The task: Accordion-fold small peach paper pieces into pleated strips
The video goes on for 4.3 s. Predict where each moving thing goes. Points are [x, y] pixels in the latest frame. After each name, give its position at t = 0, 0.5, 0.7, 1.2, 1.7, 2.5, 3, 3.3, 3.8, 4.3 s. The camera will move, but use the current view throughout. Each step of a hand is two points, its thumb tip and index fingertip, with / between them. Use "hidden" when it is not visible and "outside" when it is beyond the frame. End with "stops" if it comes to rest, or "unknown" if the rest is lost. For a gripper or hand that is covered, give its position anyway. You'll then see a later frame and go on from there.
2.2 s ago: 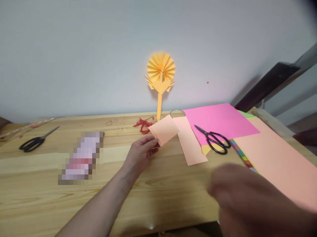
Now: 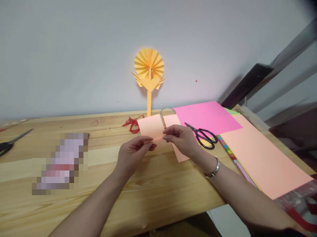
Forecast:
small peach paper piece: [152, 128] [152, 132] [152, 132] [152, 133] [153, 132] [152, 136] [152, 140] [153, 140] stops

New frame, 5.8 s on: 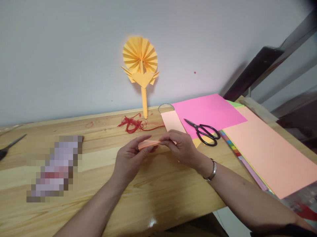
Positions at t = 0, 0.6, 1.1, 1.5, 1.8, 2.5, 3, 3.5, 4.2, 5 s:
small peach paper piece: [149, 144] [148, 136] [149, 141] [150, 142] [150, 142] [150, 143] [150, 145] [151, 144] [151, 146] [153, 144]
left hand: [152, 145]/[148, 136] [152, 146]/[148, 136] [155, 147]/[149, 136] [155, 149]/[150, 138] [156, 149]/[151, 138] [156, 149]/[151, 139] [155, 150]/[154, 144] [154, 150]/[156, 146] [155, 150]/[155, 148] [153, 148]/[152, 145]
right hand: [162, 142]/[160, 142] [160, 146]/[156, 141] [160, 145]/[155, 145] [160, 145]/[156, 146] [161, 144]/[156, 147] [161, 144]/[158, 148] [161, 144]/[158, 148] [161, 144]/[159, 148] [160, 144]/[159, 147] [163, 141]/[161, 144]

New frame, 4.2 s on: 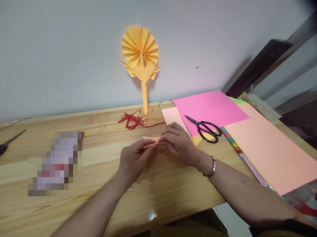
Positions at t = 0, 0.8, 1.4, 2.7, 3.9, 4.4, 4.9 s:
small peach paper piece: [151, 142] [154, 140] [154, 139] [158, 141] [158, 143] [157, 143] [155, 140]
left hand: [155, 146]/[156, 144] [153, 144]/[152, 142] [152, 143]/[150, 136] [151, 144]/[154, 143] [153, 146]/[157, 143] [153, 146]/[157, 143] [149, 142]/[149, 136]
right hand: [161, 141]/[160, 144] [163, 138]/[162, 140] [164, 137]/[161, 141] [160, 140]/[159, 140] [163, 140]/[163, 144] [161, 141]/[162, 145] [165, 136]/[165, 139]

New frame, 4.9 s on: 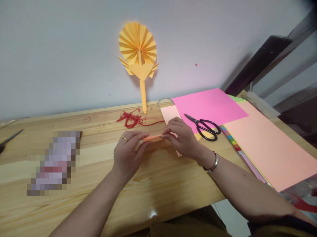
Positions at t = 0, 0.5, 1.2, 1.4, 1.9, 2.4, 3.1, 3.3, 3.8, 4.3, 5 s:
left hand: [148, 140]/[148, 135] [148, 140]/[149, 139] [148, 139]/[149, 137] [148, 139]/[147, 134] [148, 139]/[147, 136] [148, 139]/[148, 137] [149, 142]/[151, 136] [151, 144]/[154, 138] [149, 143]/[153, 143] [147, 140]/[148, 139] [149, 139]/[148, 137]
right hand: [164, 134]/[164, 137] [163, 134]/[164, 138] [163, 134]/[165, 137] [164, 134]/[165, 137] [163, 135]/[164, 138] [163, 135]/[164, 138] [162, 135]/[163, 138] [161, 138]/[162, 140] [158, 140]/[161, 141] [164, 133]/[165, 136] [164, 132]/[166, 136]

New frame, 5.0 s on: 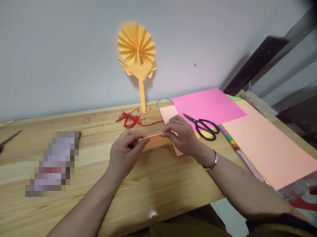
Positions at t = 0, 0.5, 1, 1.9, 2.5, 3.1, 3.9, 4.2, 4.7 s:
small peach paper piece: [156, 138] [154, 136] [153, 133] [149, 130] [150, 126] [150, 131] stops
left hand: [148, 139]/[147, 137] [148, 137]/[148, 138] [146, 137]/[145, 136] [142, 135]/[142, 134] [144, 136]/[142, 135] [147, 139]/[144, 142] [148, 142]/[146, 142] stops

